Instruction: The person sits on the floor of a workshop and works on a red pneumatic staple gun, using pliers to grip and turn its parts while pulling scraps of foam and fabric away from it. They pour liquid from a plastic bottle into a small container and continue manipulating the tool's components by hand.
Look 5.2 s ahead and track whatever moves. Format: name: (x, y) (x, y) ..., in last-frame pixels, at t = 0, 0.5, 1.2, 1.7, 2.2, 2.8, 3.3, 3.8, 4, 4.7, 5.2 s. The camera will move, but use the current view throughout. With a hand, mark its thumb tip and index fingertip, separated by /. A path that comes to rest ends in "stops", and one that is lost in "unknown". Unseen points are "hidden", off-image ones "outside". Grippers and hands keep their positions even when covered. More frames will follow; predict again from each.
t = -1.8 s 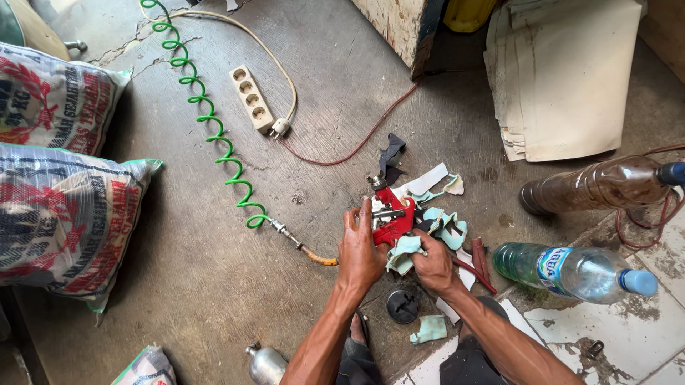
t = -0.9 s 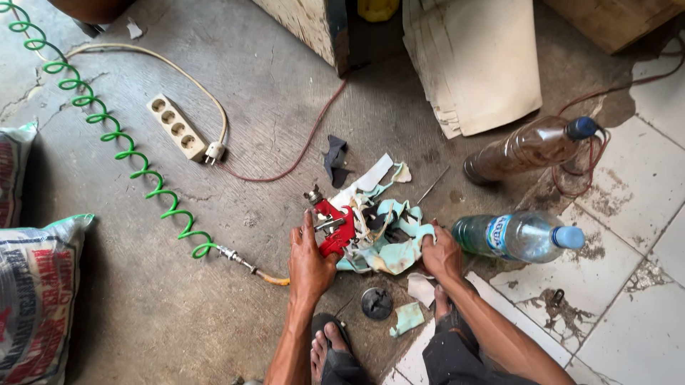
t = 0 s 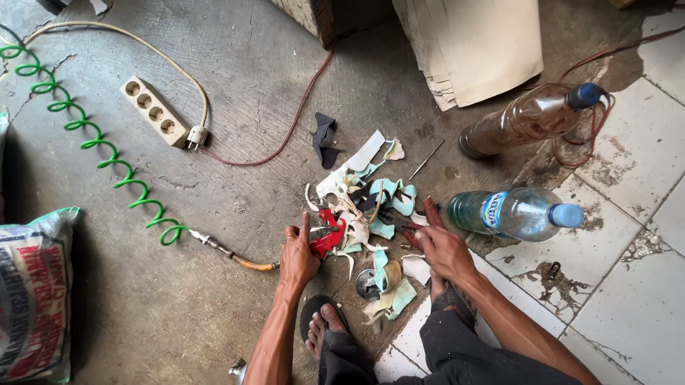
red pneumatic gun: (329, 233) (342, 236) (345, 249) (342, 232) (320, 199) (317, 196) (319, 196) (330, 199) (328, 199) (311, 201) (338, 205)
red-handled pliers: (409, 230) (413, 232) (412, 229) (413, 225) (445, 245) (363, 224) (359, 217) (366, 220) (365, 220) (371, 227) hidden
green coiled air hose: (94, 137) (97, 152) (117, 173) (115, 173) (131, 180) (140, 173) (141, 169) (144, 169) (141, 169) (138, 169) (140, 149)
left hand: (317, 251)/(307, 210) (326, 258)/(324, 228) (329, 264)/(330, 231) (338, 248)/(332, 228) (321, 203)/(340, 221) (315, 206)/(342, 222) (319, 208)/(346, 221) (337, 211)/(359, 223) (339, 208)/(351, 223) (311, 214)/(345, 221) (347, 220)/(366, 230)
right hand: (416, 231)/(416, 230) (405, 235)/(409, 220) (407, 226)/(409, 220) (424, 241)/(433, 196) (457, 264)/(471, 271) (366, 244)/(359, 232) (360, 235)/(354, 226) (357, 239)/(352, 225) (357, 244)/(362, 245) (372, 246)/(378, 212) (358, 198)/(356, 196)

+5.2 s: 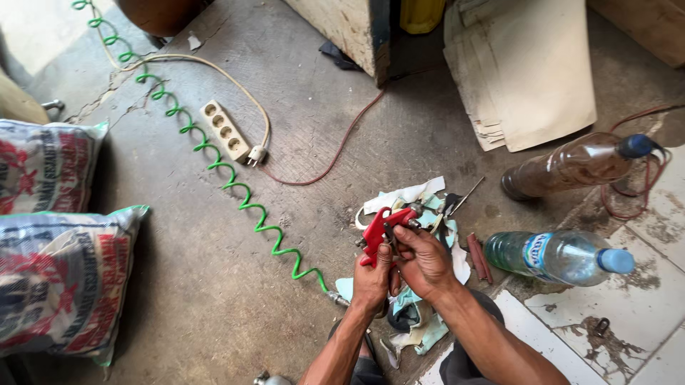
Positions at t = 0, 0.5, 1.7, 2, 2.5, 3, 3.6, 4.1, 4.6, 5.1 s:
red pneumatic gun: (378, 230) (372, 232) (374, 235) (375, 234) (374, 233) (370, 234) (361, 229) (386, 238) (385, 238) (360, 232)
red-handled pliers: hidden hidden hidden hidden hidden (409, 266) (409, 266) (409, 266) (414, 271) (451, 283)
green coiled air hose: (214, 160) (216, 163) (218, 165) (219, 166) (219, 165) (219, 169) (193, 176) (196, 170) (205, 165) (204, 175)
left hand: (386, 245)/(402, 257) (376, 248)/(395, 257) (382, 249)/(397, 257) (382, 247)/(398, 258) (382, 247)/(401, 261) (375, 248)/(398, 255) (361, 235)/(375, 251) (386, 244)/(395, 265) (384, 246)/(394, 260) (356, 238)/(381, 249)
right hand: (398, 225)/(397, 223) (396, 232)/(392, 229) (397, 234)/(394, 238) (401, 235)/(396, 233) (403, 235)/(392, 232) (407, 235)/(401, 229) (465, 221)/(470, 193) (494, 310)/(492, 291) (417, 287)/(418, 256) (461, 299)/(462, 285)

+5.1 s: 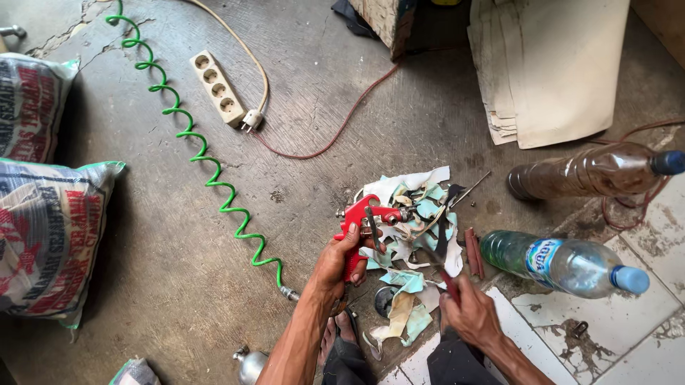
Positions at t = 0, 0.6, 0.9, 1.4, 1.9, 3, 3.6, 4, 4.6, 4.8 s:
red pneumatic gun: (359, 216) (368, 213) (370, 210) (373, 213) (376, 213) (379, 251) (381, 253) (352, 255) (380, 225) (383, 217)
red-handled pliers: (444, 276) (423, 223) (422, 218) (419, 221) (420, 220) (422, 256) (430, 265) (412, 280) (431, 240) (434, 231)
green coiled air hose: (193, 137) (189, 147) (199, 148) (209, 149) (216, 151) (193, 146) (187, 143) (146, 150) (180, 148) (193, 139)
left hand: (353, 223)/(378, 236) (370, 217)/(391, 238) (374, 218)/(394, 235) (379, 225)/(401, 232) (380, 224)/(406, 234) (385, 255)/(398, 280) (384, 261)/(398, 285) (355, 263)/(352, 276) (384, 240)/(390, 256) (390, 228)/(397, 252)
right hand: (449, 291)/(451, 277) (442, 262)/(449, 229) (439, 260)/(446, 226) (431, 257)/(435, 227) (426, 245)/(448, 218) (438, 279)/(445, 251) (448, 282)/(449, 249) (432, 282)/(425, 250) (449, 258)/(450, 216) (453, 243)/(455, 212)

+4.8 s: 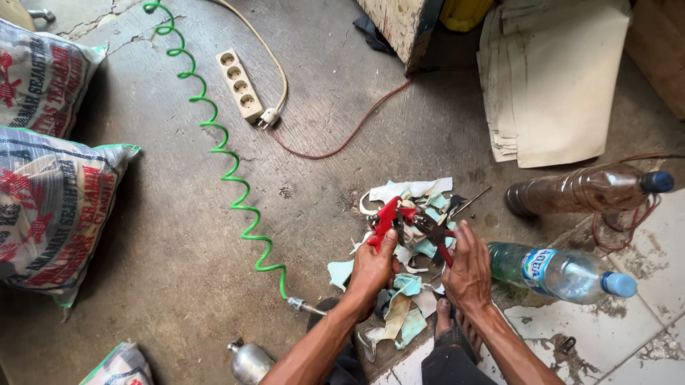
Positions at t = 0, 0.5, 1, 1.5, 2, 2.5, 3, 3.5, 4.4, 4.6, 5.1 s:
red pneumatic gun: (386, 220) (384, 227) (385, 233) (388, 232) (387, 236) (393, 235) (383, 235) (383, 237) (384, 236) (391, 234) (389, 250)
red-handled pliers: (437, 234) (426, 262) (424, 259) (426, 262) (423, 266) (431, 255) (421, 264) (418, 265) (425, 261) (431, 251) (461, 308)
green coiled air hose: (214, 128) (192, 115) (194, 122) (195, 121) (194, 119) (191, 117) (189, 113) (195, 120) (190, 119) (184, 114) (195, 100)
left hand: (394, 231)/(398, 255) (388, 240)/(385, 222) (386, 246)/(385, 228) (385, 246)/(383, 226) (382, 253)/(383, 230) (390, 251)/(389, 229) (382, 248)/(377, 232) (382, 252)/(380, 232) (384, 253)/(381, 231) (385, 251)/(384, 227) (382, 264)/(389, 239)
right hand: (452, 250)/(457, 219) (440, 291)/(423, 286) (437, 286)/(440, 292) (449, 295)/(427, 290) (449, 293)/(432, 297) (442, 292)/(443, 277) (437, 291)/(419, 291) (433, 293)/(424, 299) (431, 291)/(429, 294) (443, 284)/(446, 264) (429, 258)/(411, 257)

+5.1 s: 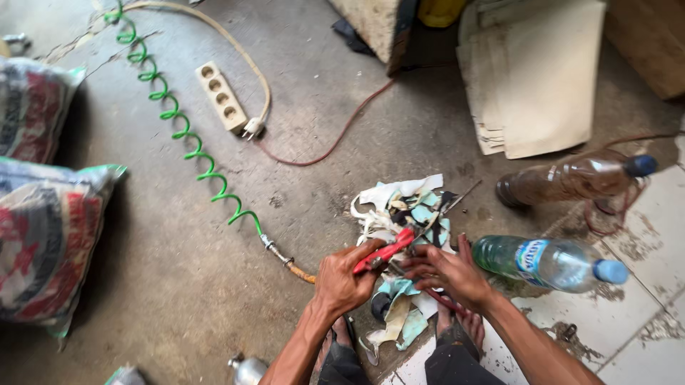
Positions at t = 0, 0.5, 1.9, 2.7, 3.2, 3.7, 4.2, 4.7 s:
red pneumatic gun: (383, 252) (386, 257) (370, 241) (369, 229) (366, 237) (377, 239) stops
red-handled pliers: (441, 299) (441, 299) (432, 278) (414, 249) (410, 270) (416, 257) (428, 279) (419, 271)
green coiled air hose: (173, 117) (172, 121) (185, 129) (161, 139) (175, 125) (162, 134) (175, 124) (173, 125)
left hand: (377, 267)/(382, 241) (380, 275)/(382, 251) (368, 256)/(365, 235) (373, 243)/(359, 234) (366, 253)/(360, 236) (376, 252)/(369, 237) stops
right hand: (424, 257)/(407, 257) (411, 248)/(397, 261) (450, 326)/(427, 312) (428, 274)/(431, 257) (431, 290)/(411, 299) (426, 275)/(435, 259) (420, 292)/(423, 285) (424, 288)/(421, 300)

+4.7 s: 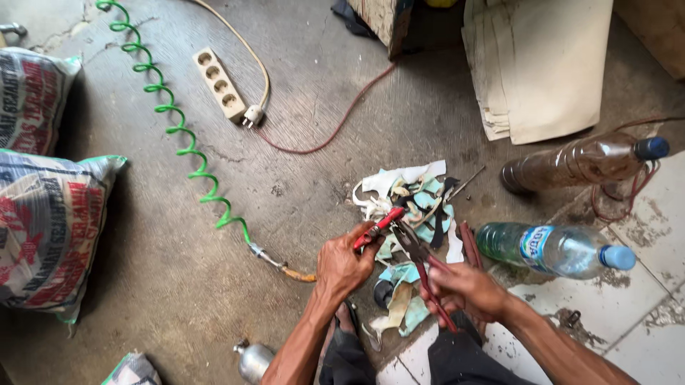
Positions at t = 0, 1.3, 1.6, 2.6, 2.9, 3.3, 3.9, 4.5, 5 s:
red pneumatic gun: (379, 228) (380, 228) (372, 222) (346, 217) (346, 212) (357, 215) (364, 224) (373, 232) (371, 243)
red-handled pliers: (422, 259) (425, 252) (426, 260) (462, 265) (462, 265) (462, 265) (457, 260) (458, 268) (435, 275)
green coiled air hose: (171, 113) (169, 115) (163, 104) (188, 121) (195, 121) (199, 134) (196, 137) (192, 143) (182, 125)
small metal fitting: hidden hidden hidden hidden hidden (458, 215) (460, 197) stops
left hand: (380, 243)/(373, 225) (382, 241)/(375, 223) (373, 235)/(364, 219) (346, 226)/(351, 248) (340, 222)/(365, 234) (350, 223)/(377, 235) (361, 232)/(380, 239) (378, 244)/(377, 255) (377, 257)/(372, 235)
right hand: (427, 276)/(424, 288) (424, 279)/(424, 281) (429, 283)/(432, 268) (400, 263)/(382, 248) (395, 264)/(387, 251) (457, 203)/(457, 195) (452, 279)/(461, 244) (463, 293)/(467, 282) (464, 315)/(434, 284)

